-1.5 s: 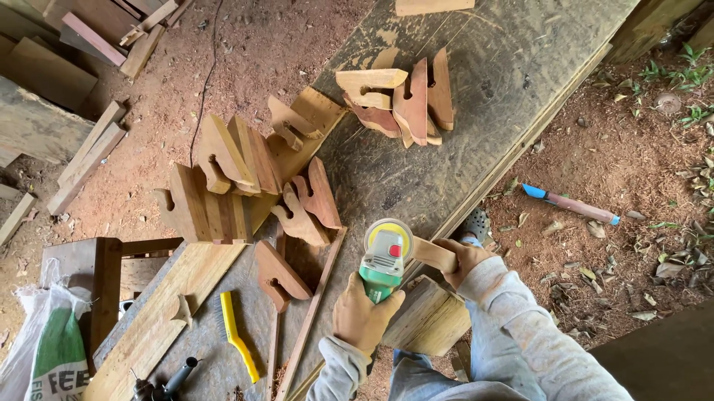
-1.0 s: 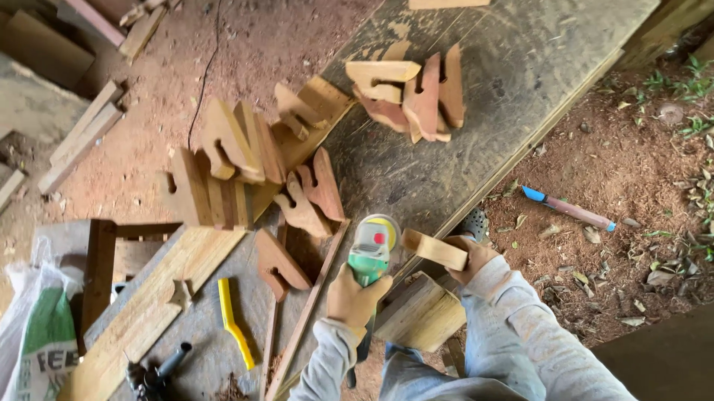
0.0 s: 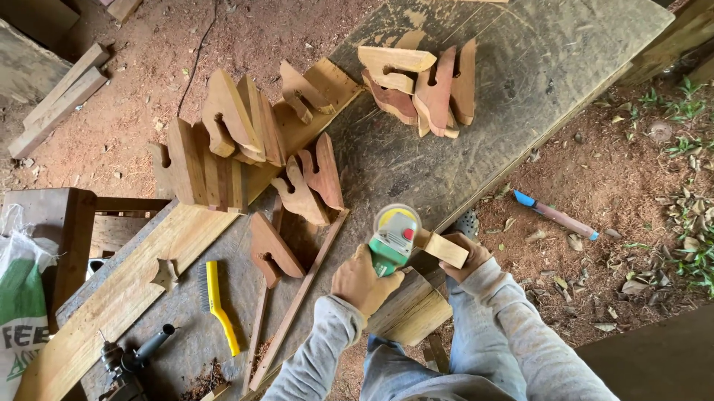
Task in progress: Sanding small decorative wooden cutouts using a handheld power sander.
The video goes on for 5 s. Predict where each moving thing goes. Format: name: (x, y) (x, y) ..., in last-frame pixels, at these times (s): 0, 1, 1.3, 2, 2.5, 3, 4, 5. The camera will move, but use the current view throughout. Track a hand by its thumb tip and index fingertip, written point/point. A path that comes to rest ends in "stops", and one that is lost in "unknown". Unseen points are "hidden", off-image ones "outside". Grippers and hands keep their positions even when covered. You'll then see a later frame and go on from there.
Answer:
green angle grinder with yellow sanding disc: (389, 246) (393, 251) (399, 252) (378, 250) (371, 255) (378, 255) (378, 255) (372, 248)
left hand: (400, 277)/(373, 263) (402, 281)/(376, 265) (405, 283)/(380, 267) (405, 272)/(383, 265) (384, 272)/(380, 266) (392, 276)/(388, 267) (394, 278)/(375, 268) (389, 268)/(382, 259)

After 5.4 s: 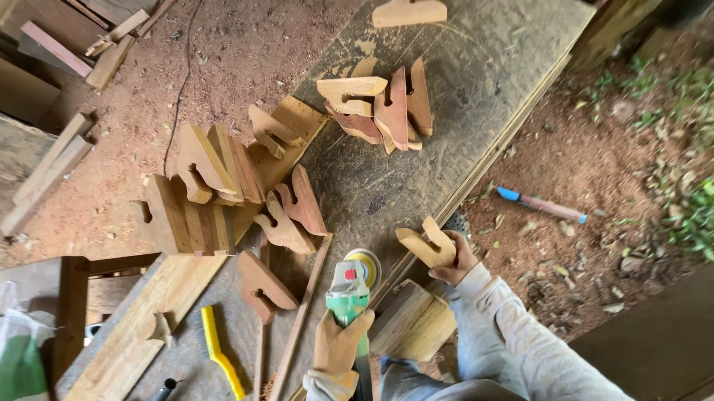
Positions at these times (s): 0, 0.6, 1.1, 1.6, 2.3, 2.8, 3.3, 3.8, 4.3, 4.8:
green angle grinder with yellow sanding disc: (348, 300) (347, 297) (392, 258) (400, 258) (402, 255) (389, 251) (387, 250) (404, 255) (378, 247) (388, 252)
light slotted wooden cutout: (428, 245) (432, 250) (437, 252) stops
left hand: (366, 316)/(362, 311) (366, 314)/(350, 306) (397, 288)/(373, 273) (403, 287)/(380, 270) (406, 283)/(382, 269) (408, 275)/(380, 266) (412, 273)/(388, 265) (414, 282)/(388, 271) (405, 267)/(380, 262) (412, 272)/(385, 265)

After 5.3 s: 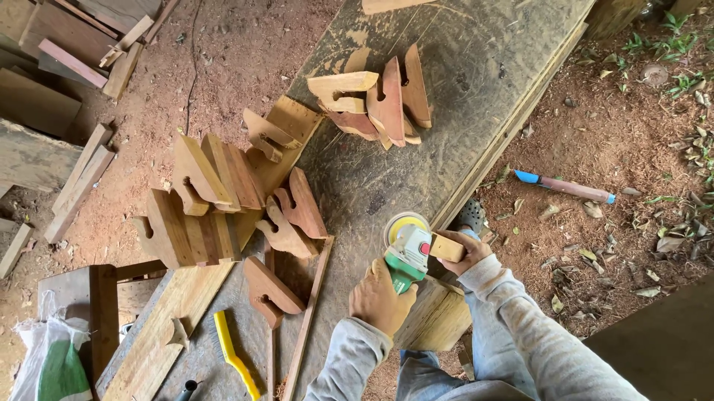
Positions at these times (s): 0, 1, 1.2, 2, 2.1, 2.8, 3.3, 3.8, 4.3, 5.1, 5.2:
green angle grinder with yellow sanding disc: (406, 260) (404, 258) (404, 258) (393, 259) (391, 257) (394, 261) (387, 259) (407, 262) (387, 257) (362, 272) (359, 281)
light slotted wooden cutout: (446, 248) (447, 248) (447, 248) (446, 250) (447, 250) (447, 250) (445, 250) (450, 251) (445, 250) (450, 239) (454, 230)
left hand: (410, 285)/(385, 272) (409, 283)/(383, 269) (411, 283)/(384, 270) (409, 281)/(386, 269) (406, 280)/(385, 266) (409, 284)/(386, 268) (403, 282)/(389, 268) (412, 286)/(386, 272) (403, 280)/(386, 268) (383, 289)/(377, 282) (379, 299)/(374, 293)
right hand: (444, 261)/(439, 236) (447, 263)/(440, 236) (446, 264)/(440, 236) (445, 264)/(441, 239) (445, 264)/(441, 239) (446, 265)/(440, 238) (445, 265)/(440, 240) (447, 264)/(442, 238) (444, 264)/(440, 238) (454, 268)/(456, 228) (458, 265)/(454, 222)

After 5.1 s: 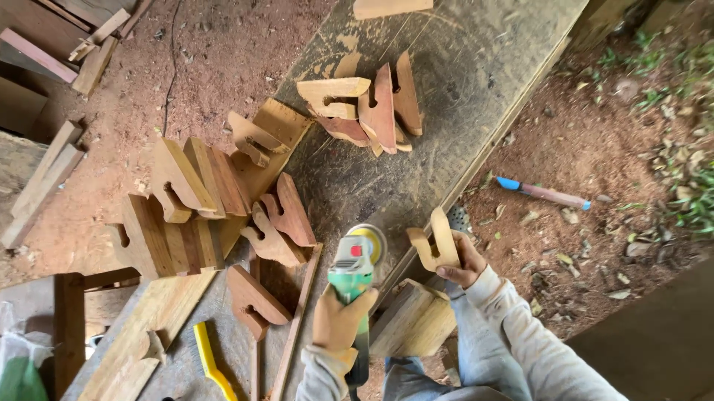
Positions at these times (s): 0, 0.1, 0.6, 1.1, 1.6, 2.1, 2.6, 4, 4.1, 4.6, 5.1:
green angle grinder with yellow sanding disc: (350, 276) (347, 285) (337, 348) outside outside outside outside (336, 393) (350, 389) (350, 383) (329, 390)
light slotted wooden cutout: (435, 244) (439, 235) (430, 254) (411, 275) (407, 273) (411, 272) (412, 264) (415, 297) (415, 299) (416, 295) (419, 305)
left hand: (372, 293)/(365, 286) (368, 303)/(363, 298) (363, 374)/(357, 356) outside outside outside/(349, 398) outside outside/(345, 399) outside/(352, 397) outside/(353, 399) outside
right hand: (439, 272)/(441, 233) (443, 269)/(439, 227) (433, 292)/(424, 244) (417, 318)/(407, 270) (413, 314)/(402, 267) (419, 308)/(410, 261) (422, 306)/(409, 258) (421, 325)/(414, 275) (419, 324)/(413, 275) (421, 320)/(413, 276) (427, 330)/(415, 280)

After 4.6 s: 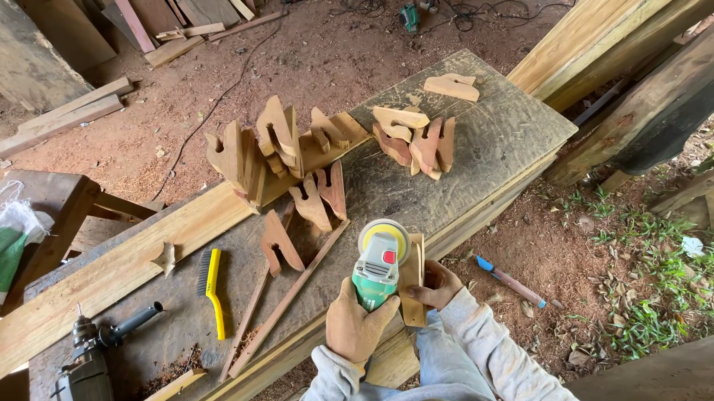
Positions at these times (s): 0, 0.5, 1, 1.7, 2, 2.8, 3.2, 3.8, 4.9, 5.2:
green angle grinder with yellow sanding disc: (376, 278) (358, 279) (365, 277) (363, 273) (371, 276) (362, 276) (363, 280) (345, 303) (373, 263) (371, 263)
light slotted wooden cutout: (413, 277) (414, 283) (424, 290) (422, 294) (424, 295) (424, 298) (428, 298) (427, 277) (409, 259) (409, 260)
left hand: (394, 302)/(371, 294) (379, 303)/(355, 293) (378, 307)/(356, 288) (378, 302)/(354, 284) (382, 305)/(359, 289) (376, 304)/(353, 283) (379, 309)/(360, 287) (363, 322)/(352, 310) (378, 289)/(359, 282) (376, 290)/(358, 282)
right hand: (413, 294)/(413, 266) (419, 297)/(415, 268) (425, 286)/(412, 276) (423, 291)/(414, 280) (423, 292)/(414, 279) (427, 293)/(413, 285) (435, 296)/(414, 285) (435, 297)/(427, 274) (402, 280)/(416, 269) (402, 281)/(416, 270)

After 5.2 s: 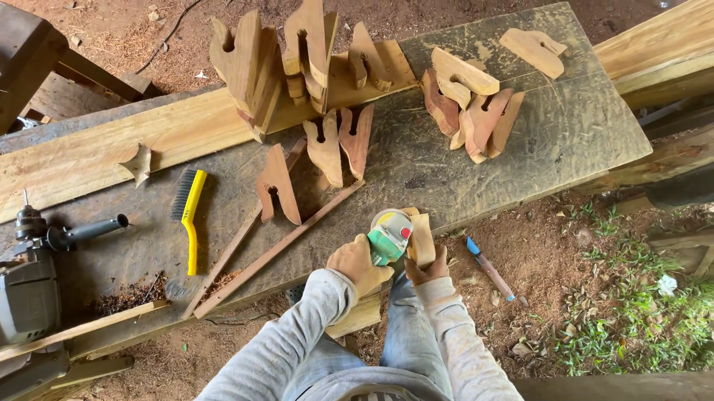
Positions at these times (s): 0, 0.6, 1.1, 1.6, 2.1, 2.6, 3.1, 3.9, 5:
green angle grinder with yellow sanding disc: (386, 239) (379, 229) (388, 234) (390, 232) (368, 221) (374, 234) (383, 238) (375, 243) (336, 266)
left hand: (386, 272)/(365, 255) (387, 260)/(361, 249) (403, 263)/(373, 255) (407, 262)/(374, 255) (386, 249)/(354, 244) (384, 265)/(357, 252) (387, 270)/(362, 254) (378, 275)/(355, 257) (349, 294)/(327, 287)
right hand: (407, 258)/(424, 249) (404, 256)/(421, 250) (409, 254)/(417, 245) (387, 258)/(416, 247) (427, 251)/(433, 234) (433, 213)/(414, 210) (433, 214)/(414, 211) (432, 213)/(415, 209) (426, 262)/(437, 245)

